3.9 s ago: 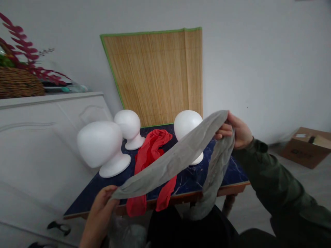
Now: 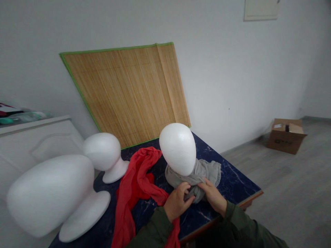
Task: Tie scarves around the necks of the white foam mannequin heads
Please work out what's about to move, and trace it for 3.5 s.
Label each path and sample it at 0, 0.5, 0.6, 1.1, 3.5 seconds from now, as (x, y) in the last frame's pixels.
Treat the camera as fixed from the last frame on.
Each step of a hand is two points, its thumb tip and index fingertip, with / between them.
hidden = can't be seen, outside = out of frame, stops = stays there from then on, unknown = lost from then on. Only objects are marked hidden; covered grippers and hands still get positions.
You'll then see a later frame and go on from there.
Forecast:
gray scarf: (198, 180) (196, 184) (196, 184) (193, 185) (181, 146)
white foam mannequin head: (178, 151) (178, 151) (178, 151) (178, 151) (184, 127)
left hand: (191, 198)/(191, 188) (189, 191)/(186, 187) (188, 191)/(187, 186) (176, 180)/(179, 179) (129, 183)/(127, 184)
right hand: (195, 183)/(192, 181) (193, 182)/(186, 186) (191, 185)/(185, 187) (198, 185)/(193, 181) (187, 145)/(193, 141)

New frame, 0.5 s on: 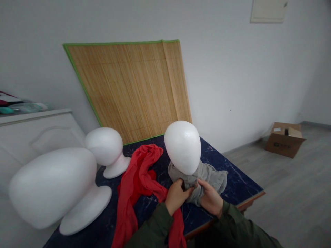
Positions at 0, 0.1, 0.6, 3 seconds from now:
gray scarf: (199, 182) (200, 182) (196, 183) (183, 145)
white foam mannequin head: (183, 149) (183, 149) (183, 149) (187, 125)
left hand: (192, 189)/(188, 185) (191, 188)/(189, 184) (179, 178)/(182, 177) (131, 179)/(128, 180)
right hand: (197, 180)/(190, 183) (195, 183)/(188, 184) (202, 183)/(197, 179) (189, 144)/(195, 140)

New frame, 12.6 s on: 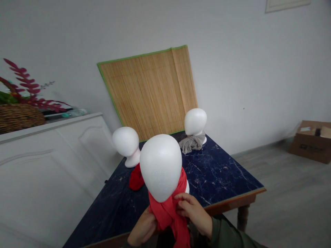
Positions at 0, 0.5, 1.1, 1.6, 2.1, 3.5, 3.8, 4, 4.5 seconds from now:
coral pink scarf: (168, 210) (170, 208) (174, 211) (175, 209) (202, 183) (213, 157) (211, 161) (210, 161) (203, 161)
bright red scarf: (136, 178) (136, 178) (136, 178) (136, 178) (136, 178) (142, 168) (144, 165) (143, 165) (150, 177)
white foam mannequin head: (161, 169) (161, 169) (161, 169) (155, 171) (189, 146) (220, 128) (215, 131) stops
right hand: (177, 203)/(173, 201) (171, 218)/(171, 205) (185, 200)/(181, 194) (184, 194)/(184, 179) unknown

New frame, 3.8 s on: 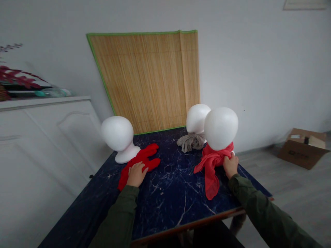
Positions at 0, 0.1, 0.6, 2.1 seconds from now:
coral pink scarf: (213, 163) (212, 162) (209, 164) (218, 156)
bright red scarf: (139, 163) (138, 163) (149, 181) (154, 168)
left hand: (148, 168)/(146, 166) (148, 164)/(148, 162) (188, 210)/(189, 200) (102, 170)/(94, 170)
right hand: (227, 157)/(226, 154) (226, 158)/(226, 155) (213, 165)/(217, 153) (196, 149)/(193, 153)

